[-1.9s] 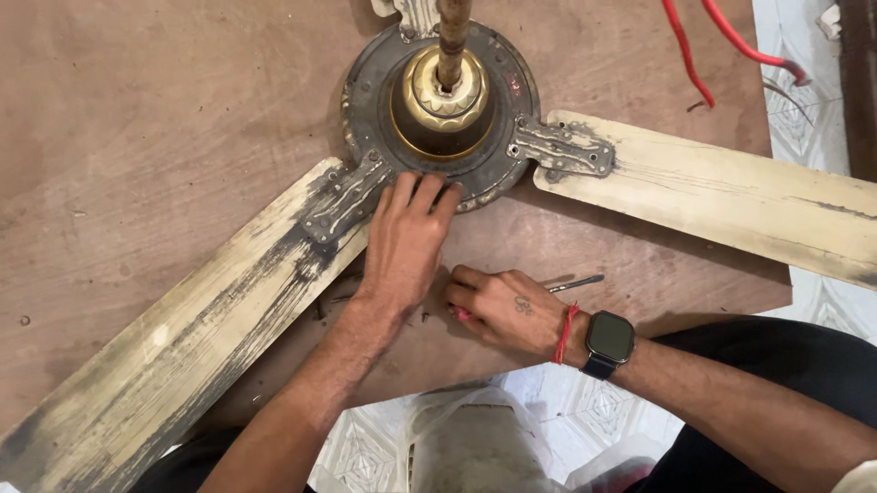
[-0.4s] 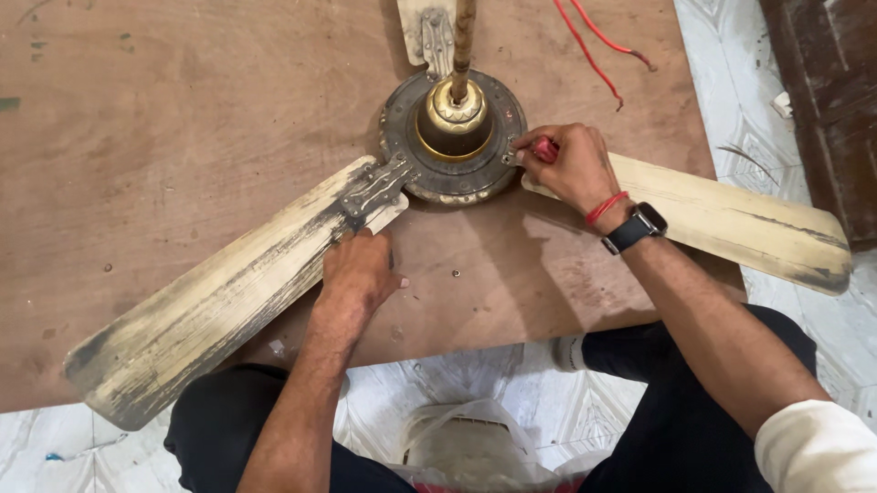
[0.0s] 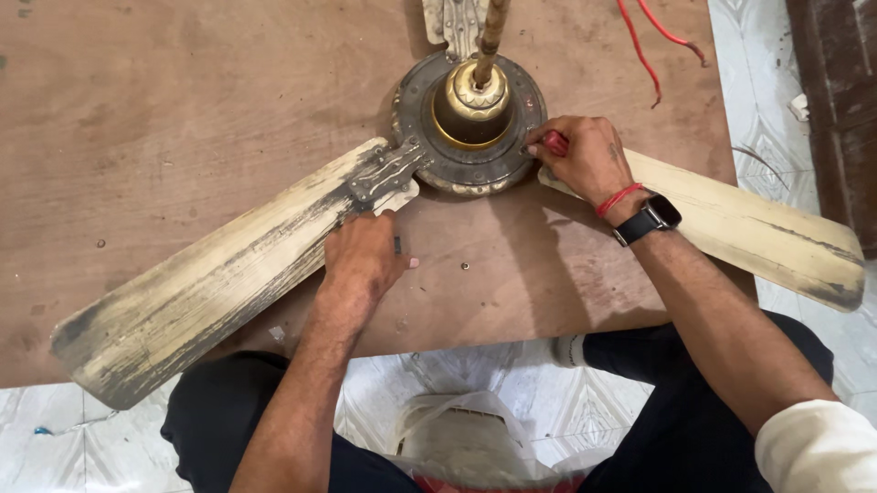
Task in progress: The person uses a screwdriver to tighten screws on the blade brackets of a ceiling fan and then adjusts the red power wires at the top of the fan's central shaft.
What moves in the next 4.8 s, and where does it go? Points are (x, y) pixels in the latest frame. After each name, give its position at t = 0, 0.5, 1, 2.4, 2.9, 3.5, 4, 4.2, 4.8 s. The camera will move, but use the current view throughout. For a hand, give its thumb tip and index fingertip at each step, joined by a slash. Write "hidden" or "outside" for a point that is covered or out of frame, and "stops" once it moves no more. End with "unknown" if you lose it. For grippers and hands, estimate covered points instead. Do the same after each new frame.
red-handled screwdriver: (554, 142) (546, 148) (546, 145) (549, 133) (508, 219) (555, 312) outside stops
dark metal fan hanger shackle: (397, 245) (396, 245) (396, 241) (397, 241) (395, 243) (391, 244) (480, 258) (525, 253) (552, 259)
dark metal bolt: hidden hidden hidden hidden hidden hidden (340, 269) (356, 272) (400, 282)
left hand: (416, 266)/(388, 229) (418, 265)/(386, 233) (419, 263)/(386, 233) (418, 259)/(385, 232) (371, 250)/(378, 238) (375, 246)/(374, 235) (467, 304)/(441, 251) (379, 278)/(372, 248) (393, 277)/(391, 255)
right hand: (532, 151)/(532, 138) (534, 157)/(527, 144) (533, 152)/(533, 138) (537, 132)/(534, 120) (513, 229)/(493, 208) (488, 260)/(478, 227) (494, 256)/(489, 232) (541, 242)/(530, 234) (564, 263)/(547, 232)

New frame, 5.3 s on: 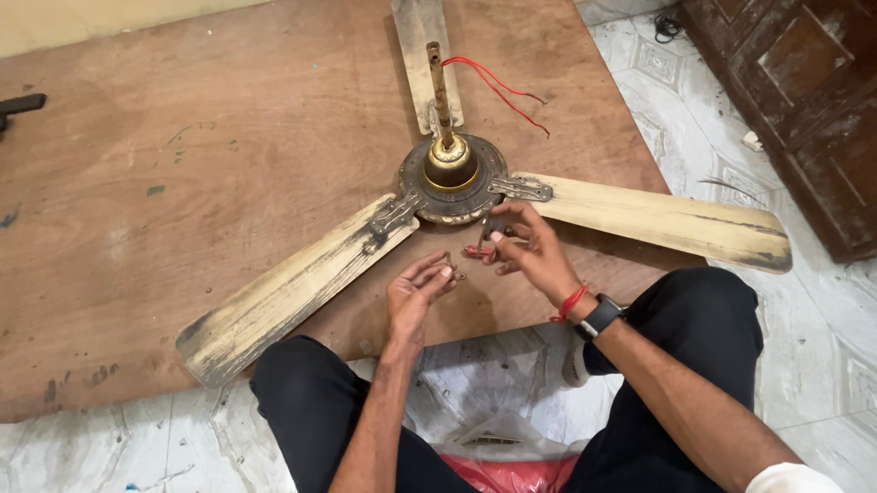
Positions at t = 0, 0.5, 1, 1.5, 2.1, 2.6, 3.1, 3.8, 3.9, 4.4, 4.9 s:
dark metal fan hanger shackle: (492, 231) (467, 263) (459, 269) (451, 263) (441, 248) (411, 98) (396, 29) (391, 37) (391, 31) (408, 27) (421, 40)
dark metal bolt: (449, 262) (452, 268) hidden hidden (495, 228) (456, 101) (450, 14) (437, 32) (438, 31) (442, 27) (444, 25)
left hand: (446, 273)/(443, 256) (460, 279)/(453, 265) (453, 272)/(462, 266) (443, 264)/(445, 250) (431, 251)/(434, 232) (414, 116)/(394, 87) (404, 41)/(390, 26) (399, 48)/(374, 34) (400, 44)/(375, 27) (418, 44)/(391, 19) (435, 61)/(413, 23)
right hand: (496, 237)/(494, 216) (466, 271)/(462, 263) (467, 265)/(463, 267) (469, 252)/(470, 249) (503, 218)/(490, 215) (469, 126)/(474, 109) (454, 49)/(453, 41) (442, 65)/(438, 59) (443, 64)/(439, 59) (446, 61)/(441, 56) (447, 58)/(443, 54)

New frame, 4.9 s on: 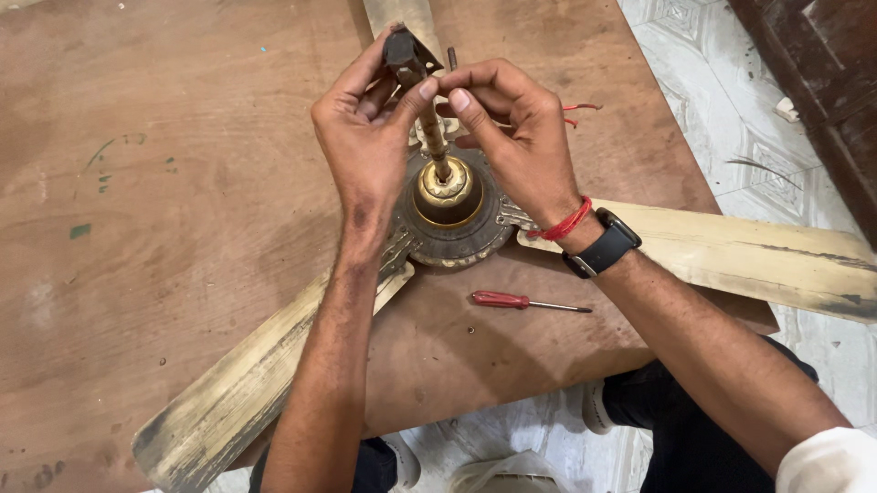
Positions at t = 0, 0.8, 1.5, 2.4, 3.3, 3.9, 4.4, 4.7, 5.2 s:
dark metal bolt: (452, 59) (456, 56) (457, 58) (458, 66) (448, 92) (450, 95) (449, 96) (451, 97) (458, 96)
left hand: (433, 86)/(395, 28) (428, 76)/(404, 50) (439, 93)/(418, 44) (429, 80)/(402, 36) (428, 75)/(394, 34) (430, 82)/(405, 48) (430, 83)/(406, 52) (434, 85)/(410, 52) (430, 83)/(412, 57)
right hand: (455, 97)/(447, 85) (459, 92)/(451, 80) (460, 97)/(451, 85) (466, 95)/(470, 68) (463, 104)/(460, 88) (465, 104)/(462, 90) (464, 108)/(461, 94) (468, 110)/(465, 95) (480, 97)/(475, 93)

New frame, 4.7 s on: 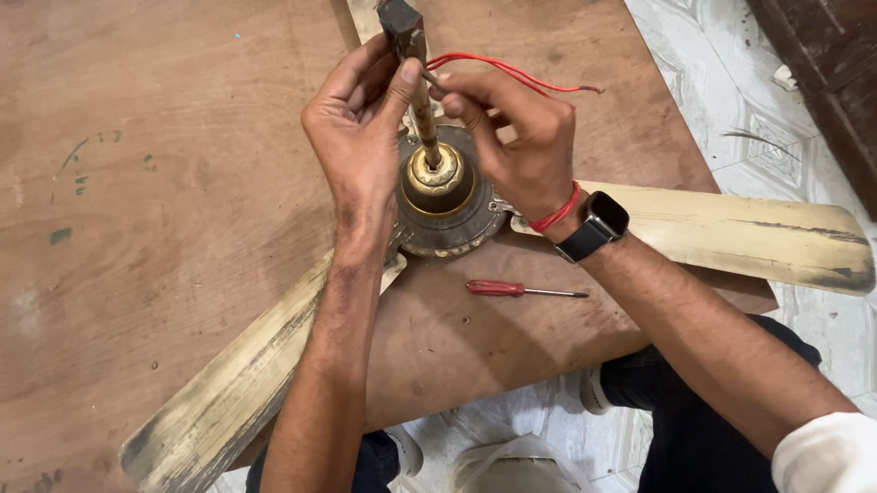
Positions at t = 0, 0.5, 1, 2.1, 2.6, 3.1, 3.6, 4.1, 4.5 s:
dark metal fan hanger shackle: (403, 27) (399, 30) (397, 27) (429, 29) (429, 28) (434, 26) (418, 35) (418, 36) (425, 29)
dark metal bolt: (433, 81) (441, 79) (435, 83) (438, 79) (437, 75) (444, 73) (437, 74) (441, 67) (443, 61)
left hand: (414, 67)/(387, 32) (410, 66)/(391, 37) (410, 61)/(386, 29) (418, 58)/(409, 24) (410, 64)/(406, 33) (418, 70)/(413, 36) (398, 62)/(400, 45) (413, 81)/(403, 46) (411, 69)/(410, 42)
right hand: (451, 95)/(448, 78) (464, 80)/(459, 76) (454, 95)/(452, 83) (444, 89)/(443, 70) (443, 84)/(447, 65) (450, 80)/(452, 62) (442, 88)/(447, 71) (447, 83)/(451, 64) (451, 73)/(452, 53)

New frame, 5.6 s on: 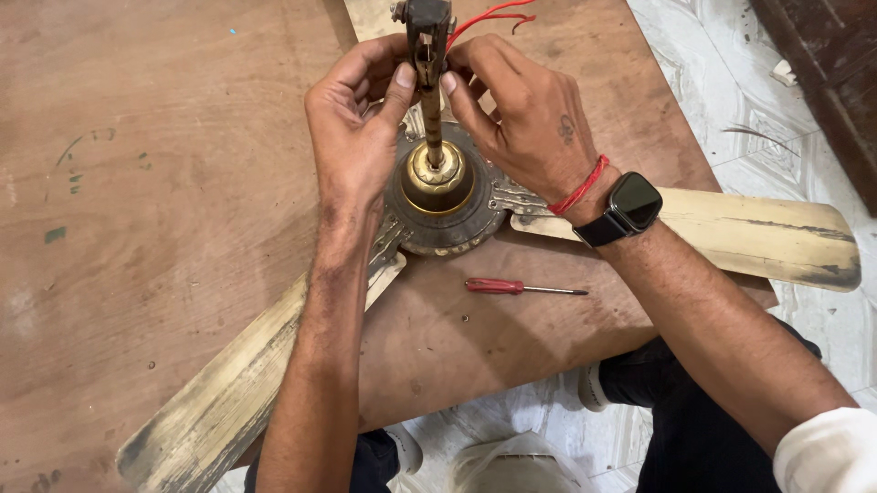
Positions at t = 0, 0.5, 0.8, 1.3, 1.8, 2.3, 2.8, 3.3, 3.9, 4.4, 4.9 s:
dark metal fan hanger shackle: (428, 30) (425, 35) (426, 31) (402, 36) (406, 87) (415, 81) (427, 35) (418, 39) stops
dark metal bolt: (445, 64) (445, 66) (444, 61) (424, 60) (424, 60) (420, 55) hidden hidden hidden hidden hidden
left hand: (411, 67)/(412, 39) (413, 69)/(414, 40) (412, 68)/(413, 38) (396, 66)/(389, 38) (380, 121)/(381, 40) (389, 124)/(378, 35) (407, 70)/(404, 44) (391, 61)/(404, 58) (402, 69)/(409, 53) stops
right hand: (447, 79)/(462, 70) (447, 79)/(458, 64) (444, 77)/(458, 66) (432, 102)/(445, 60) (436, 112)/(440, 59) (438, 95)/(429, 36) (440, 70)/(443, 41) (434, 84)/(443, 45) (435, 88)/(441, 46) (439, 88)/(446, 35) (433, 91)/(441, 44)

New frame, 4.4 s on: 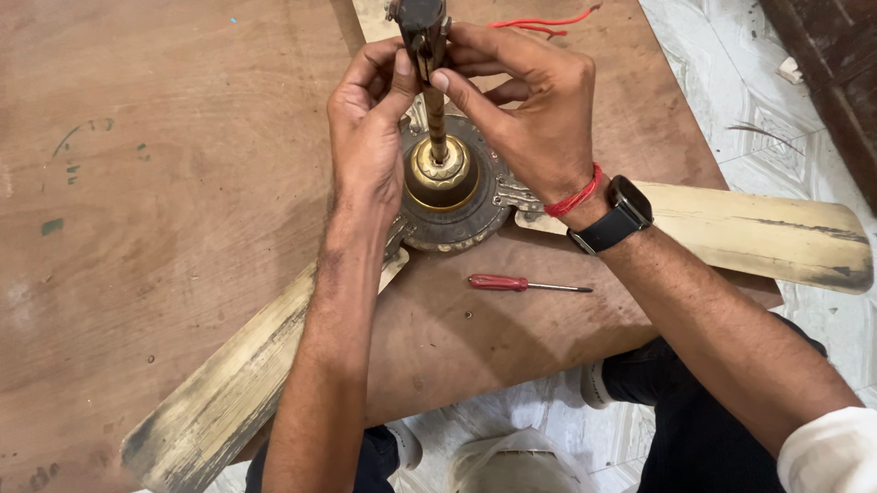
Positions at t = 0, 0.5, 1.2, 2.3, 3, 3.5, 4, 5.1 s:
left hand: (407, 58)/(416, 53) (405, 57)/(412, 46) (404, 53)/(403, 12) (405, 52)/(400, 18) (416, 57)/(405, 17) (413, 57)/(404, 18) (410, 58)/(407, 21) (419, 53)/(410, 23)
right hand: (443, 77)/(450, 21) (436, 80)/(445, 30) (440, 68)/(452, 22) (443, 63)/(450, 44) (441, 68)/(448, 48) stops

